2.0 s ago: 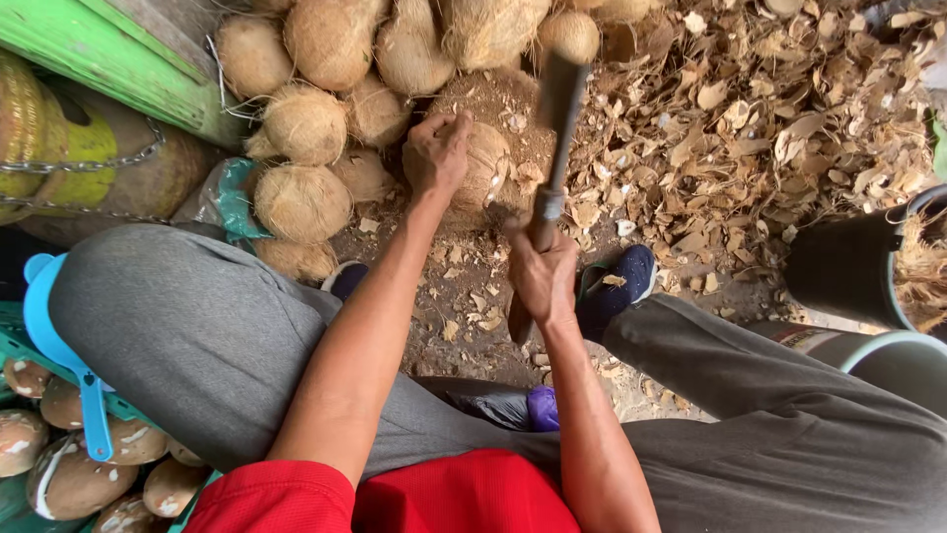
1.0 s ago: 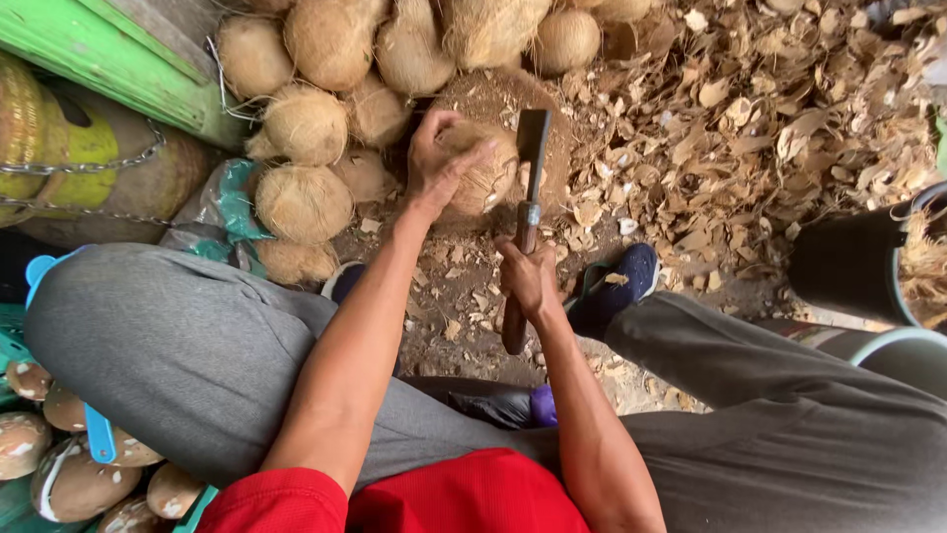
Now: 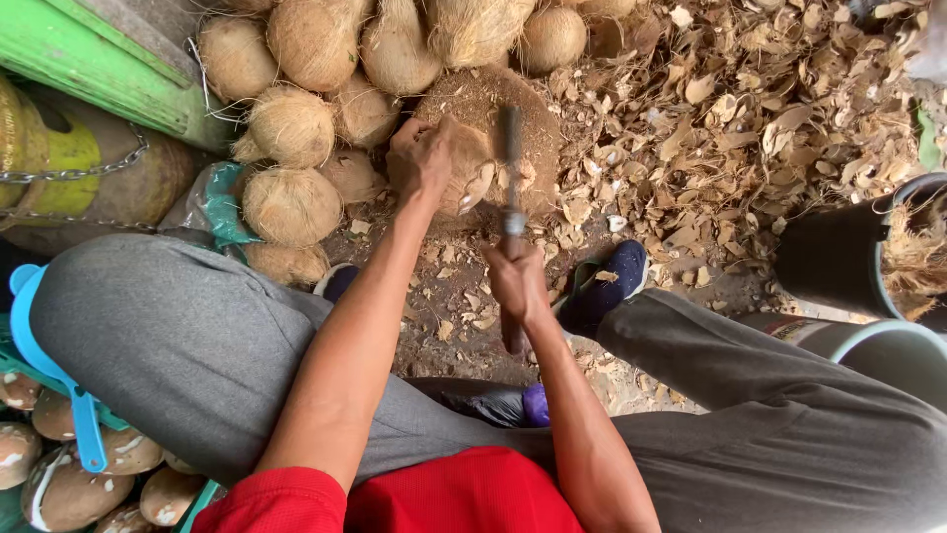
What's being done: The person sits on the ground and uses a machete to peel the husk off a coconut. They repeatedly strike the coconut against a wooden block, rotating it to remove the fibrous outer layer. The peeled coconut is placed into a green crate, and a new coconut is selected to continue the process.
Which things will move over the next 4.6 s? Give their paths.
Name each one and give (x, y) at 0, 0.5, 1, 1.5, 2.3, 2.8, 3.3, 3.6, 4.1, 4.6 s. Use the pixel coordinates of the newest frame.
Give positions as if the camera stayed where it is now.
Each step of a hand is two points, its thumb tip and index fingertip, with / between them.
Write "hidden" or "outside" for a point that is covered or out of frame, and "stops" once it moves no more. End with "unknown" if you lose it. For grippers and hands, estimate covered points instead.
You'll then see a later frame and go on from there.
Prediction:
machete with wooden handle: (512, 215) (540, 217) (530, 198) (521, 211) (525, 209) (513, 214) (523, 212) (513, 218) (523, 219) (586, 205)
left hand: (448, 127)/(440, 137) (457, 117)/(447, 137) (469, 128)/(447, 129) (450, 107)/(449, 130) (451, 109)/(457, 135) (439, 123)/(437, 144) (459, 135)/(440, 149) (452, 121)/(433, 138) (464, 117)/(450, 147) (466, 128)/(455, 145)
right hand: (499, 244)/(505, 264) (509, 232)/(518, 255) (504, 237)/(508, 249) (507, 233)/(510, 260) (507, 232)/(510, 255) (494, 242)/(503, 265) (500, 239)/(511, 269) (492, 249)/(500, 269) (504, 245)/(512, 266) (533, 235)/(536, 268)

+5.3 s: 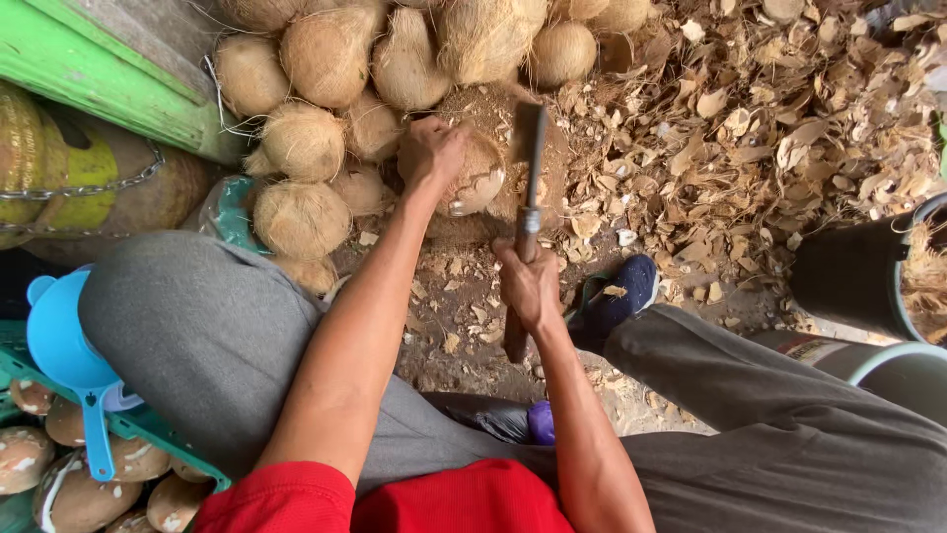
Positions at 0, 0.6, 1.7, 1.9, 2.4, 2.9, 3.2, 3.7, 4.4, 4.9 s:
machete with wooden handle: (530, 212) (513, 211) (522, 212) (530, 219) (577, 190) (547, 197) (503, 209) (528, 198) (514, 208) (520, 210)
partly peeled coconut: (457, 170) (446, 158) (455, 159) (456, 174) (458, 160) (446, 165) (429, 168) (443, 172) (425, 175) (447, 159)
left hand: (465, 109)/(452, 137) (452, 103)/(433, 130) (458, 123)/(452, 126) (459, 124)/(448, 132) (460, 122)/(447, 134) (442, 128)/(442, 137) (418, 123)/(415, 148) (445, 131)/(424, 151) (405, 119)/(402, 139) (456, 110)/(428, 116)
right hand: (502, 235)/(506, 256) (489, 247)/(495, 263) (494, 250)/(505, 268) (505, 246)/(511, 265) (521, 226)/(514, 247) (513, 228)/(515, 249) (481, 246)/(492, 266) (499, 239)/(506, 247) (488, 237)/(500, 261) (504, 237)/(505, 256)

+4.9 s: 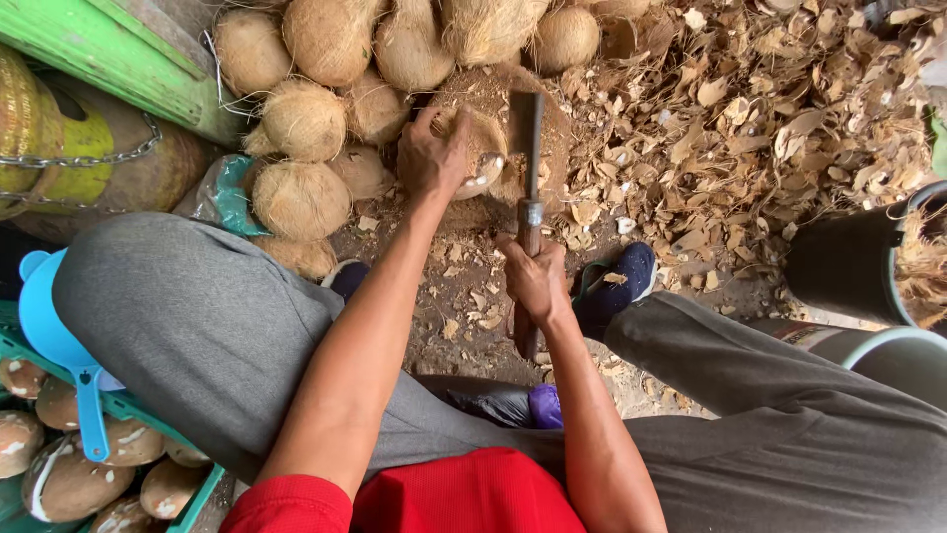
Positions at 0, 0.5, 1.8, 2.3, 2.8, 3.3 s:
machete with wooden handle: (531, 206) (574, 197) (588, 186) (521, 209) (545, 196) (530, 205)
right hand: (514, 233)/(514, 252) (522, 226)/(526, 249) (538, 214)/(528, 236) (504, 229)/(515, 259) (512, 224)/(518, 250) (510, 241)/(514, 257)

